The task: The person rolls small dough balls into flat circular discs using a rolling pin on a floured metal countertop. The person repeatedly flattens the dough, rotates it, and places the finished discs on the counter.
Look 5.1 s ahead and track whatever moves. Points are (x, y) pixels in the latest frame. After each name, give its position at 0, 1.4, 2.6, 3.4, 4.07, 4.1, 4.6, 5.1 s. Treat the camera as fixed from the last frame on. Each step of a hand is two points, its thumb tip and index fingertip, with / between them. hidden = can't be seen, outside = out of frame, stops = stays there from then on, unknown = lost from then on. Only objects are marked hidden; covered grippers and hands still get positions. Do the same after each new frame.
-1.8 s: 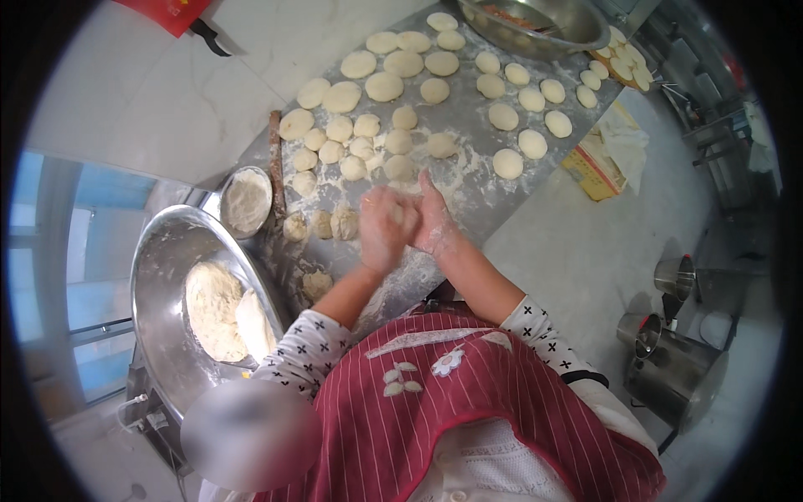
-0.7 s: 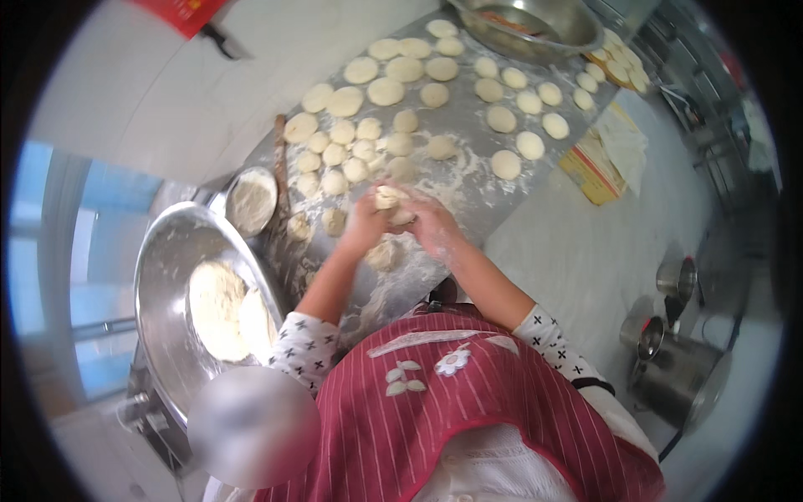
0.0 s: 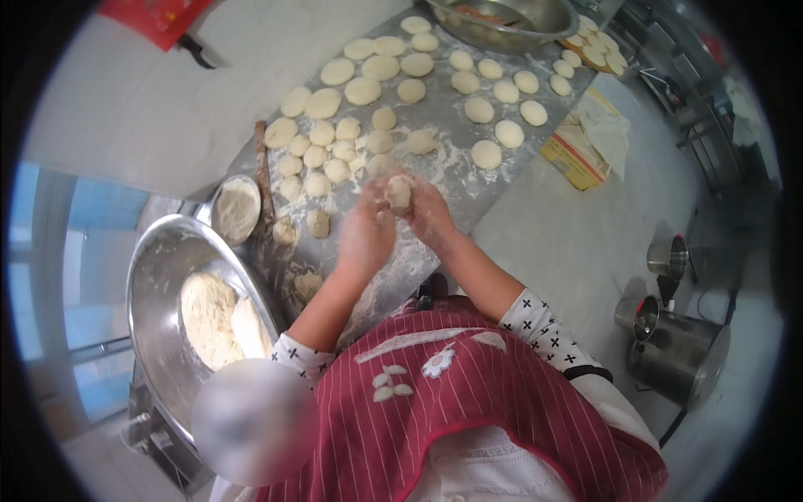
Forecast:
dough ball: (400, 192) (350, 189) stops
dough ball: (317, 223) (317, 223) (390, 197) (377, 189) (428, 222) (439, 226) (402, 222) (322, 204)
left hand: (393, 203)/(384, 183) (323, 224)/(304, 216) (380, 207)/(385, 183) (372, 200)/(383, 173) (446, 214)/(435, 212) (455, 224)/(445, 221) (416, 217)/(409, 206) (280, 228)/(268, 232)
right hand: (405, 179)/(396, 172) (417, 190)/(399, 201) (392, 199)/(394, 183) (386, 215)/(388, 186) (417, 166)/(369, 181) (420, 168)/(368, 186) (413, 172)/(366, 196) (410, 191)/(380, 210)

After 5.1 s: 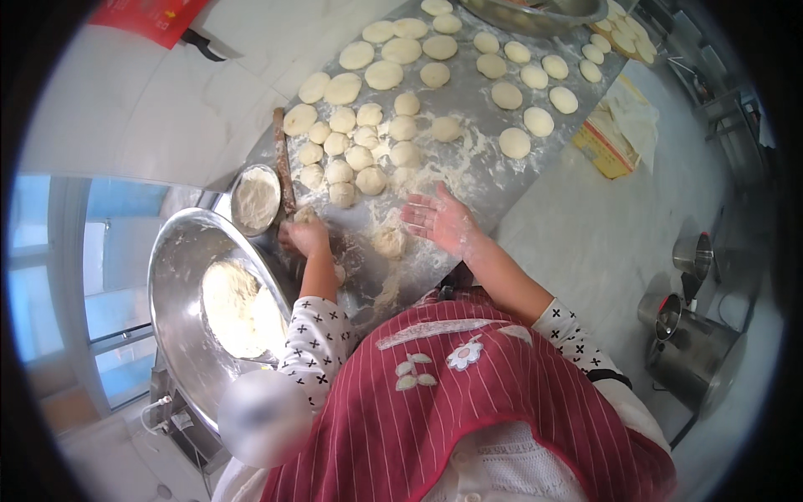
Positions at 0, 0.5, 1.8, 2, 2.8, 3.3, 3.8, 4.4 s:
dough ball: (305, 218) (419, 191) (423, 201) (455, 232) (321, 199) stops
dough ball: (389, 241) (389, 241) (389, 241) (389, 241) (394, 240) (406, 204) (401, 206) (410, 190)
left hand: (307, 214)/(294, 218) (419, 205)/(412, 173) (439, 198)/(433, 196) (469, 226)/(461, 219) (398, 242)/(379, 229) (407, 208)/(413, 188) (396, 212)/(409, 187) (412, 202)/(409, 167)
right hand: (439, 180)/(408, 199) (412, 194)/(405, 172) (445, 166)/(393, 181) (447, 173)/(393, 195) (432, 206)/(426, 212) (416, 210)/(404, 185) (415, 209)/(416, 195) (427, 184)/(424, 179)

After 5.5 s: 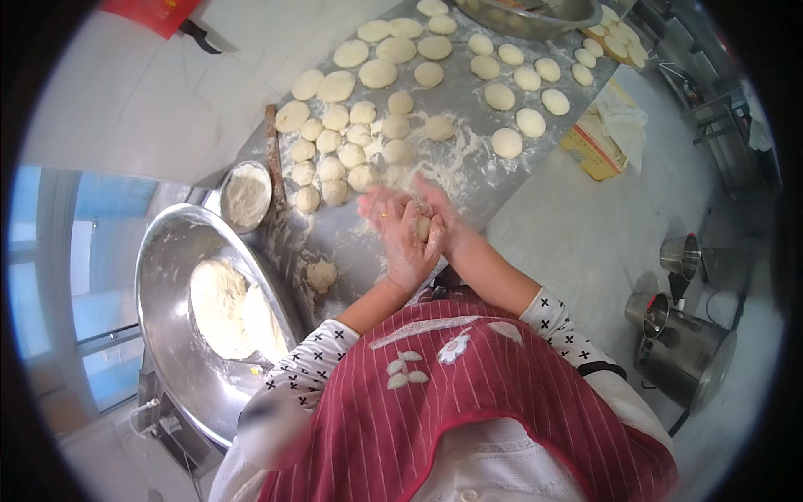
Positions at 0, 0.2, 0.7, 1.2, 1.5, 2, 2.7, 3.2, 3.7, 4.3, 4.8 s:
dough ball: (423, 227) (384, 217) (315, 224) stops
dough ball: (321, 275) (321, 275) (317, 275) (400, 199) (390, 186) (408, 201) (403, 204) (398, 185) (433, 247) (289, 255) (302, 243)
left hand: (431, 214)/(423, 211) (394, 204)/(387, 205) (329, 267)/(317, 263) (402, 216)/(391, 177) (389, 194)/(382, 166) (406, 204)/(397, 169) (366, 189)/(363, 183) (407, 178)/(406, 155) (453, 236)/(445, 228) (304, 237)/(293, 241) (405, 254)/(370, 228)
right hand: (417, 170)/(369, 191) (397, 186)/(362, 204) (434, 180)/(410, 197) (400, 198)/(392, 185) (396, 196)/(394, 173) (395, 174)/(391, 162) (390, 196)/(391, 192) (413, 166)/(372, 176) (417, 179)/(379, 199) (418, 190)/(401, 201) (400, 227)/(408, 181)

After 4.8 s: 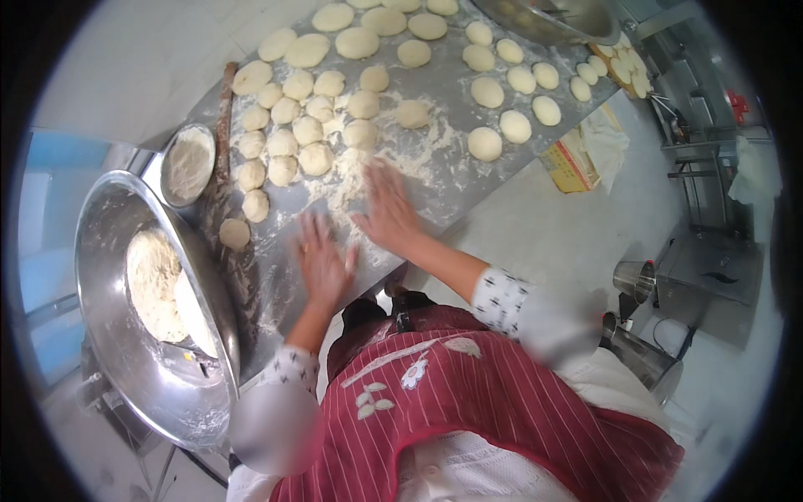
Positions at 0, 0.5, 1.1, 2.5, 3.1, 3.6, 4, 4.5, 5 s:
dough piece: (413, 113) (413, 113) (413, 113) (413, 113) (413, 113) (413, 113) (362, 140) (340, 136) (336, 127)
left hand: (354, 247)/(319, 214) (367, 183)/(359, 158) (350, 205)/(343, 174) (227, 127)/(228, 132) (285, 103)/(295, 102) (335, 88)/(314, 77) (363, 108)/(351, 84) (377, 151)/(378, 130) (298, 246)/(287, 229)
right hand: (352, 217)/(370, 167) (373, 167)/(412, 128) (355, 181)/(377, 147) (394, 147)/(403, 132) (384, 146)/(396, 132) (378, 143)/(387, 129) (386, 143)/(395, 130) (391, 139)/(396, 127) (388, 135)/(393, 124)

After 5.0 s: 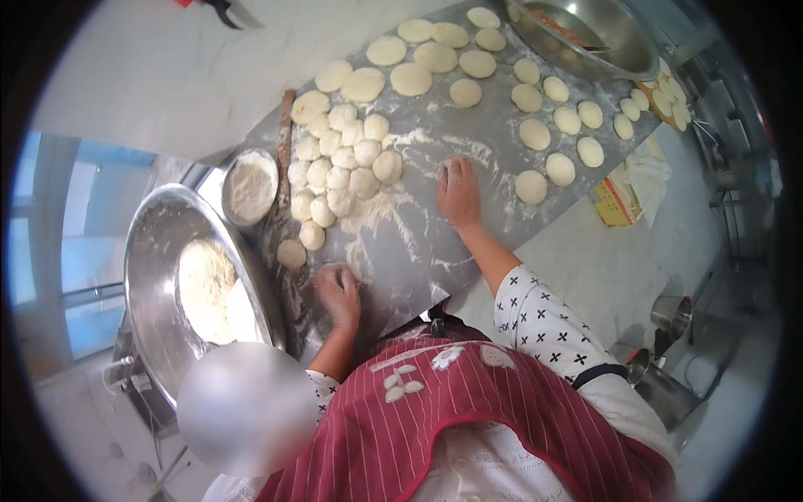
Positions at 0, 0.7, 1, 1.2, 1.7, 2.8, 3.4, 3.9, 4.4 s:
wooden rolling pin: (284, 149) (284, 149) (280, 156) (293, 151) (432, 166) (468, 253) (451, 252) (437, 261) (430, 239)
dough piece: (388, 167) (388, 167) (388, 167) (388, 167) (388, 167) (429, 197) (424, 218) (419, 243) (411, 235)
left hand: (351, 273)/(342, 256) (298, 191)/(288, 196) (283, 185)/(279, 206) (297, 182)/(289, 192) (416, 255)/(404, 232) (454, 184)/(446, 156) (418, 215)/(408, 202) (412, 230)/(400, 213) (410, 229)/(403, 223)
right hand: (440, 175)/(445, 164) (444, 177)/(452, 165) (432, 177)/(441, 165) (442, 176)/(452, 165) (404, 182)/(409, 179) (441, 258)/(448, 239) (438, 228)/(455, 205) (441, 232)/(456, 200) (415, 208)/(431, 174)

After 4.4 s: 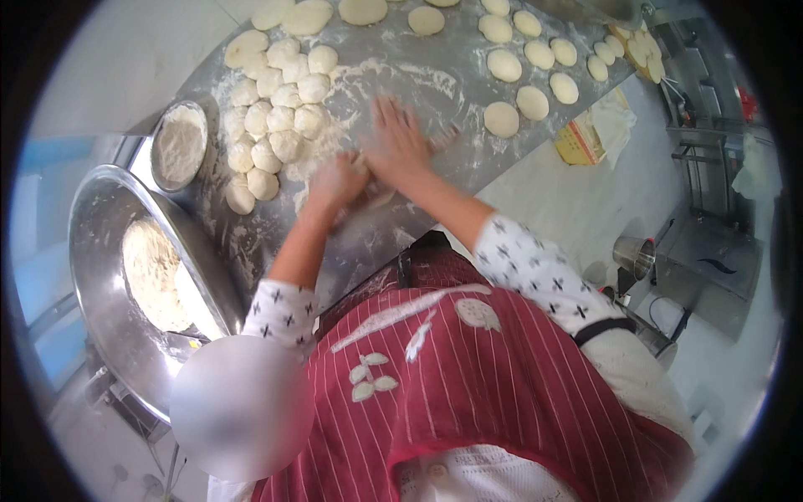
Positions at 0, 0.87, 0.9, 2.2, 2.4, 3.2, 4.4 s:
wooden rolling pin: (391, 178) (392, 193) (386, 182) (407, 205) (405, 202) (411, 194) (406, 194)
dough piece: (365, 176) (361, 179) (358, 175) (435, 75) stops
dough piece: (322, 59) (322, 59) (322, 59) (327, 62) (349, 62) (364, 94) (373, 182)
left hand: (363, 169)/(354, 164) (354, 180)/(349, 170) (352, 175)/(348, 164) (356, 53)/(341, 40) (346, 72)/(340, 61) (374, 77)/(366, 59) (363, 172)/(354, 166)
right hand: (367, 145)/(384, 107) (378, 158)/(387, 124) (370, 148)/(380, 115) (400, 203)/(404, 175) (396, 198)/(399, 175) (401, 178)/(412, 144) (385, 156)/(405, 117)

